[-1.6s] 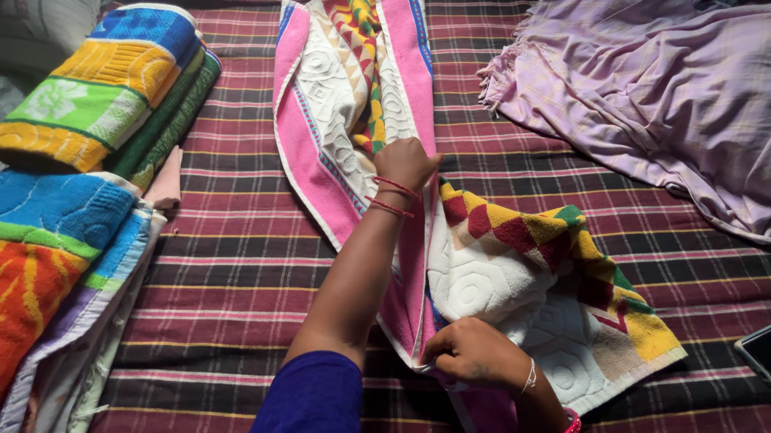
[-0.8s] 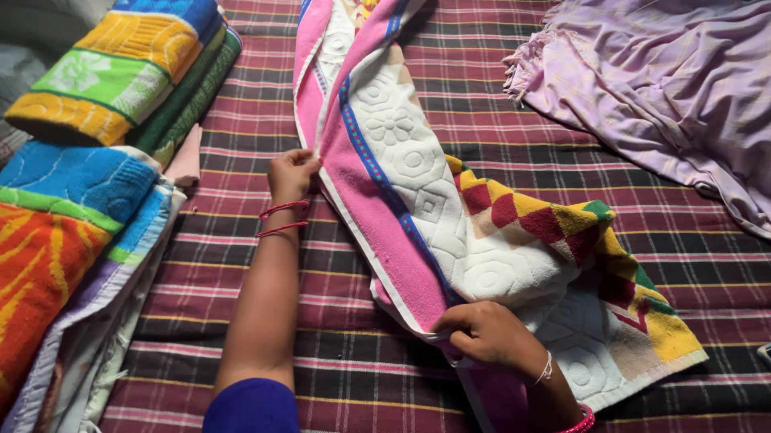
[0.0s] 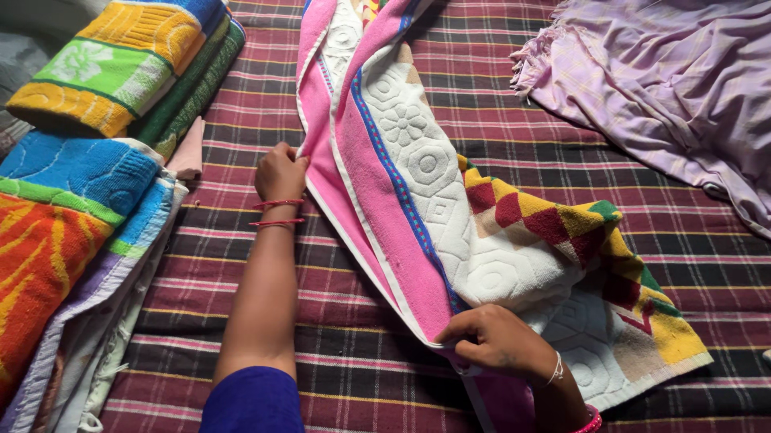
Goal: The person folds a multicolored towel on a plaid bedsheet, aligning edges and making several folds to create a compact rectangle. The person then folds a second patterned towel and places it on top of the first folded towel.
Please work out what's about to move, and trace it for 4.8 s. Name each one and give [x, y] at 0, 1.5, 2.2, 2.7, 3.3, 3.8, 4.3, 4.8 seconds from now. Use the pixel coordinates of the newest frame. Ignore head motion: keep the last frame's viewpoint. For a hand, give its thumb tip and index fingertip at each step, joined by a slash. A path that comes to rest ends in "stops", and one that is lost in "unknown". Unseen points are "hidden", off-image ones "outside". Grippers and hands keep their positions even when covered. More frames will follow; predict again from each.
white patterned towel with pink border: [448, 223] [452, 230] [468, 227] [470, 231] [466, 233] [493, 232] [501, 228] [505, 228]
left hand: [306, 157]/[292, 152] [320, 177]/[310, 176] [322, 171]/[320, 165] [453, 277]/[451, 268] [391, 228]/[397, 210] [308, 178]/[307, 179] [371, 112]/[377, 107] [417, 54]/[423, 46]
right hand: [461, 346]/[441, 337] [456, 348]/[442, 341] [574, 273]/[562, 264] [465, 301]/[468, 262] [480, 304]/[491, 289] [578, 319]/[599, 302] [574, 323]/[591, 304] [567, 327]/[584, 310]

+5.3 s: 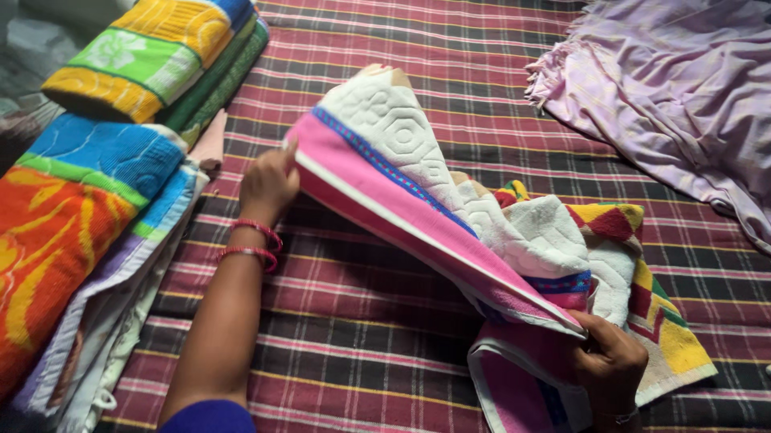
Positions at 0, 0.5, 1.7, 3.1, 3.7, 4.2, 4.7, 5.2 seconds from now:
white patterned towel with pink border: [506, 247] [497, 254] [420, 293] [478, 298] [530, 299] [529, 288] [496, 199] [478, 163]
left hand: [294, 164]/[297, 138] [283, 183]/[294, 167] [203, 168]/[188, 158] [363, 214]/[359, 202] [461, 271]/[488, 253] [452, 274]/[476, 188] [444, 124]/[456, 113] [397, 135]/[390, 97]
right hand: [568, 325]/[571, 313] [560, 323]/[568, 309] [411, 422]/[417, 407] [434, 382]/[427, 363] [432, 399]/[423, 379] [434, 391]/[428, 373] [452, 348]/[459, 315] [475, 315]/[480, 282]

